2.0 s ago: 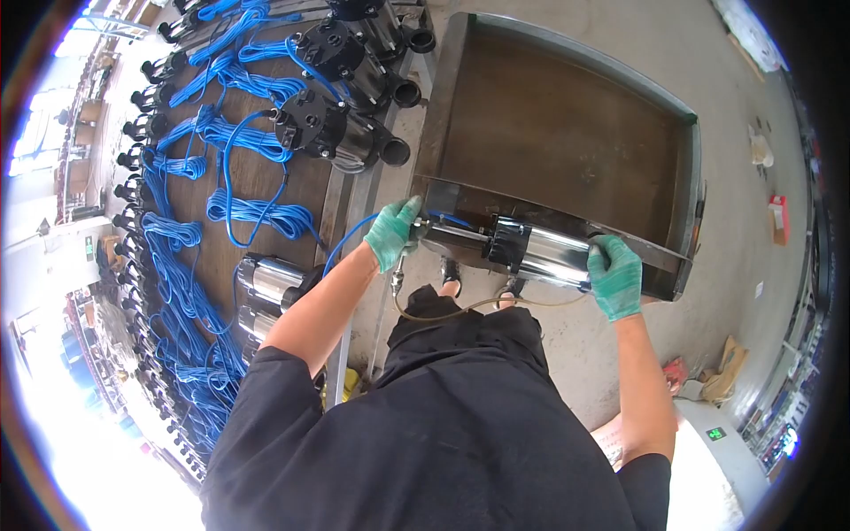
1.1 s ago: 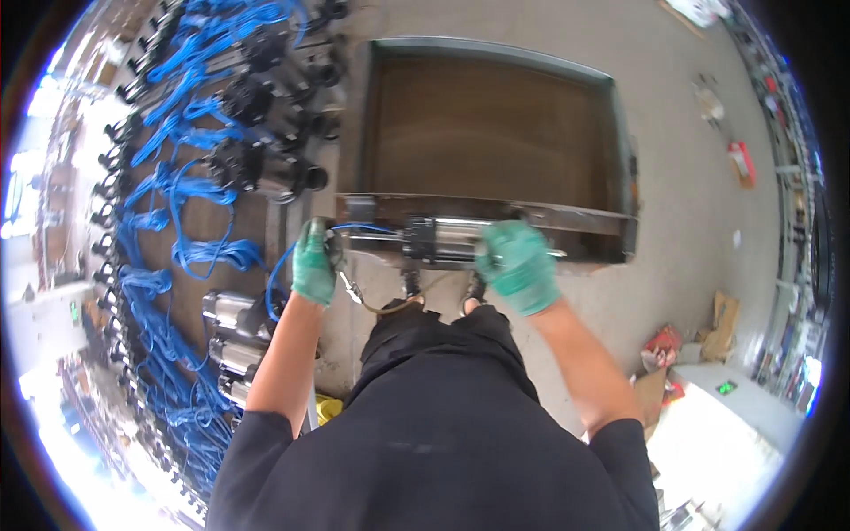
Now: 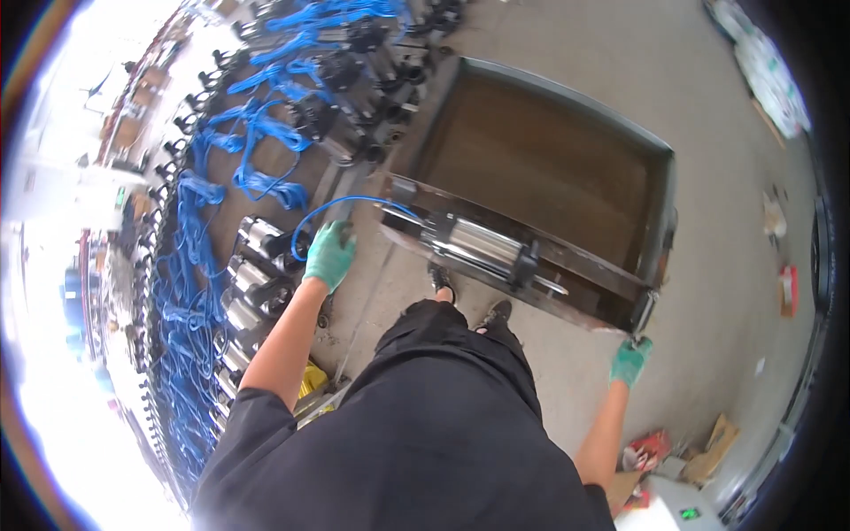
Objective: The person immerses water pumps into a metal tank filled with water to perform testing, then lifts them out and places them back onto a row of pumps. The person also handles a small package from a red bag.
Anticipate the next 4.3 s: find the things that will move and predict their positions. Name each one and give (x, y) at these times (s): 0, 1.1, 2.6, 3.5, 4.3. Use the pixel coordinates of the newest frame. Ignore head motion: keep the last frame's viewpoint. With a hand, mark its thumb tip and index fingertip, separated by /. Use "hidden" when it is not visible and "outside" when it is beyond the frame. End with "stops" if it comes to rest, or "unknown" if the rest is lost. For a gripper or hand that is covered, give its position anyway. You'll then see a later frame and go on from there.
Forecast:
steel and black water pump with blue cable: (481, 248) (567, 203) (530, 191) stops
metal tube fitting: (402, 216) (503, 168) (472, 169) stops
left hand: (353, 238)/(349, 224) (454, 177)/(446, 177) (443, 169)/(432, 178) stops
right hand: (630, 339)/(641, 337) (608, 209)/(613, 207) (632, 244)/(635, 252) stops

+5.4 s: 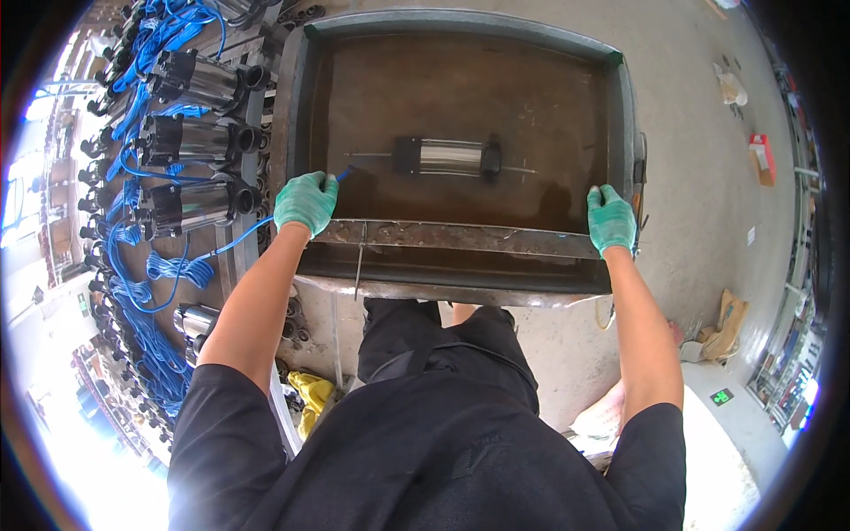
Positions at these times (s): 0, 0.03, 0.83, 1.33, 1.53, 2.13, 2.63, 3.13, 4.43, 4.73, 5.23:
steel and black water pump with blue cable: (449, 157) (449, 157) (449, 157) (475, 166) (475, 162) (463, 173) (462, 174) (466, 167) (393, 264) (419, 247) (414, 262)
metal tube fitting: (369, 155) (369, 155) (369, 155) hidden hidden hidden hidden hidden (296, 276) (309, 267) (328, 254)
left hand: (332, 175)/(325, 186) (332, 175)/(325, 186) (348, 159)/(342, 145) (490, 154)/(481, 153) (481, 157)/(472, 152) (455, 174)/(449, 168) (450, 173)/(443, 167) (446, 163)/(437, 160) (473, 297)/(454, 277) (320, 259)/(304, 243) (307, 241)/(317, 242)
right hand: (597, 187)/(601, 194) (597, 186)/(601, 193) (592, 186)/(594, 197) (593, 184)/(590, 193) (591, 186)/(587, 193) (590, 186)/(588, 193) (590, 186)/(588, 193) (590, 181)/(588, 189) (502, 269)/(494, 257) (511, 262)/(508, 249) (461, 254)/(458, 241)

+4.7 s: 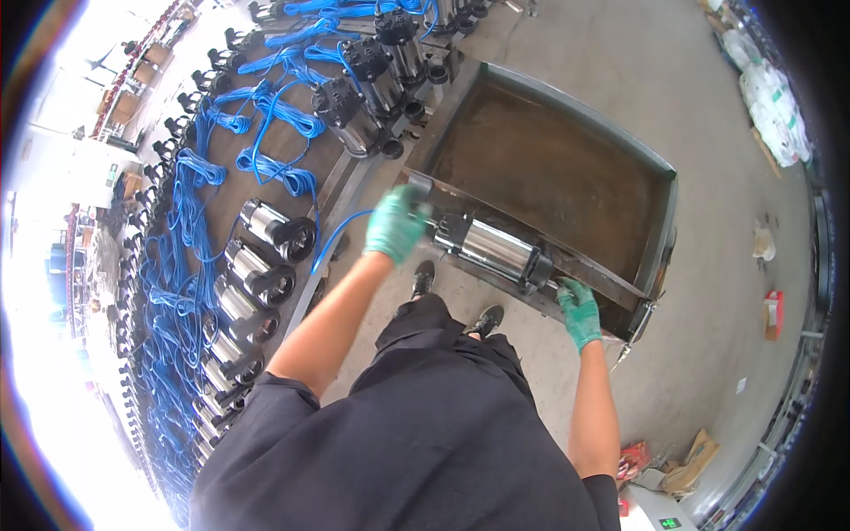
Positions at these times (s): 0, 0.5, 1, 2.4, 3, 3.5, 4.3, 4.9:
metal tube fitting: (414, 218) (420, 222) (421, 222) (417, 219) (417, 216) (412, 186) stops
left hand: (433, 213)/(424, 197) (412, 206)/(414, 213) (410, 224)/(419, 214) (409, 219)/(419, 207) (405, 206)/(407, 213) (410, 187)/(411, 201) (445, 254)/(440, 220) (447, 253)/(442, 220)
right hand: (560, 285)/(559, 276) (536, 254)/(535, 247) (539, 255)/(538, 249) (539, 255)/(536, 248) (538, 253)/(536, 247) (536, 245)/(536, 242) (544, 290)/(557, 288) (543, 293)/(551, 287)

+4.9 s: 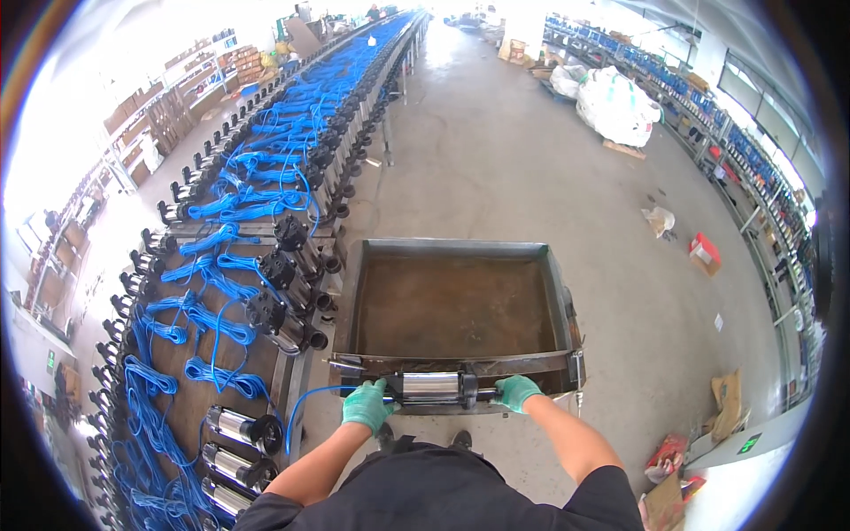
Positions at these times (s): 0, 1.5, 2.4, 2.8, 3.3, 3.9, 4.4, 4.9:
steel and black water pump with blue cable: (430, 388) (430, 386) (440, 385) (503, 374) (490, 371) (481, 372) (395, 383) (457, 380)
left hand: (398, 406)/(384, 382) (398, 405)/(384, 380) (349, 383)/(349, 392) (422, 381)/(417, 378) (446, 370)/(439, 368) (445, 370)/(441, 368) (339, 370)/(341, 378) (427, 366)/(420, 361)
right hand: (492, 400)/(496, 392) (511, 381)/(508, 381) (580, 379)/(579, 377) (536, 384)/(539, 377) (516, 386)/(520, 381) (517, 382)/(521, 375) (453, 385)/(464, 374) (509, 387)/(509, 375)

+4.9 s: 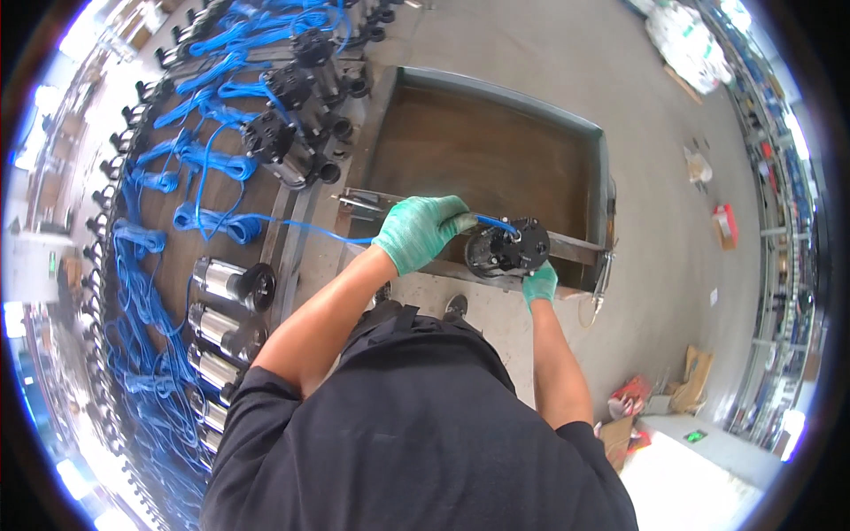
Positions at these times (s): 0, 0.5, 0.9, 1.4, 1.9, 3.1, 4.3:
steel and black water pump with blue cable: (507, 250) (448, 242) (412, 252) (269, 229) (249, 229) stops
steel and black water pump with blue cable: (282, 149) (282, 149) (282, 149) (282, 149) (282, 149) (449, 237) (442, 243)
left hand: (470, 222)/(461, 214) (283, 224)/(286, 216) (274, 226)/(282, 214) (168, 214)/(167, 199) (200, 219)/(194, 216) (398, 163)/(402, 205) (415, 251)/(392, 226)
right hand: (531, 267)/(534, 254) (511, 259)/(511, 230) (483, 264)/(478, 236) (317, 230)/(319, 217) (274, 229)/(286, 220) (499, 269)/(496, 245) (586, 292)/(590, 292)

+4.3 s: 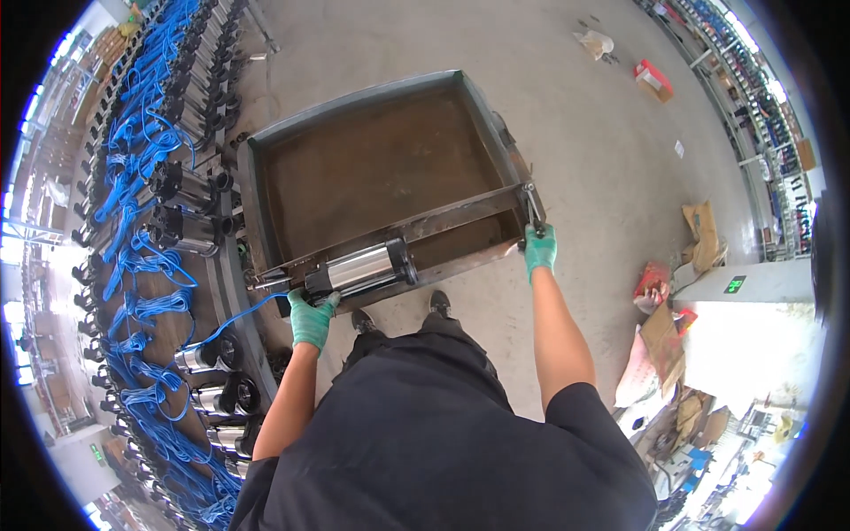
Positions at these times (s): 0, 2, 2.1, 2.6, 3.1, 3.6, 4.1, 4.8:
steel and black water pump with blue cable: (361, 271) (361, 268) (361, 267) (361, 268) (362, 266) (366, 267) (374, 261) (376, 259)
left hand: (338, 295)/(309, 284) (338, 291)/(310, 283) (338, 290)/(310, 282) (338, 293)/(311, 283) (337, 289)/(310, 282) (348, 290)/(318, 285) (350, 287)/(321, 283) (354, 286)/(321, 284)
right hand: (527, 227)/(533, 224) (438, 243)/(435, 252) (437, 241)/(436, 253) (435, 229)/(432, 249) (439, 247)/(435, 247) (447, 252)/(437, 239) (443, 231)/(440, 236) (443, 234)/(446, 246)

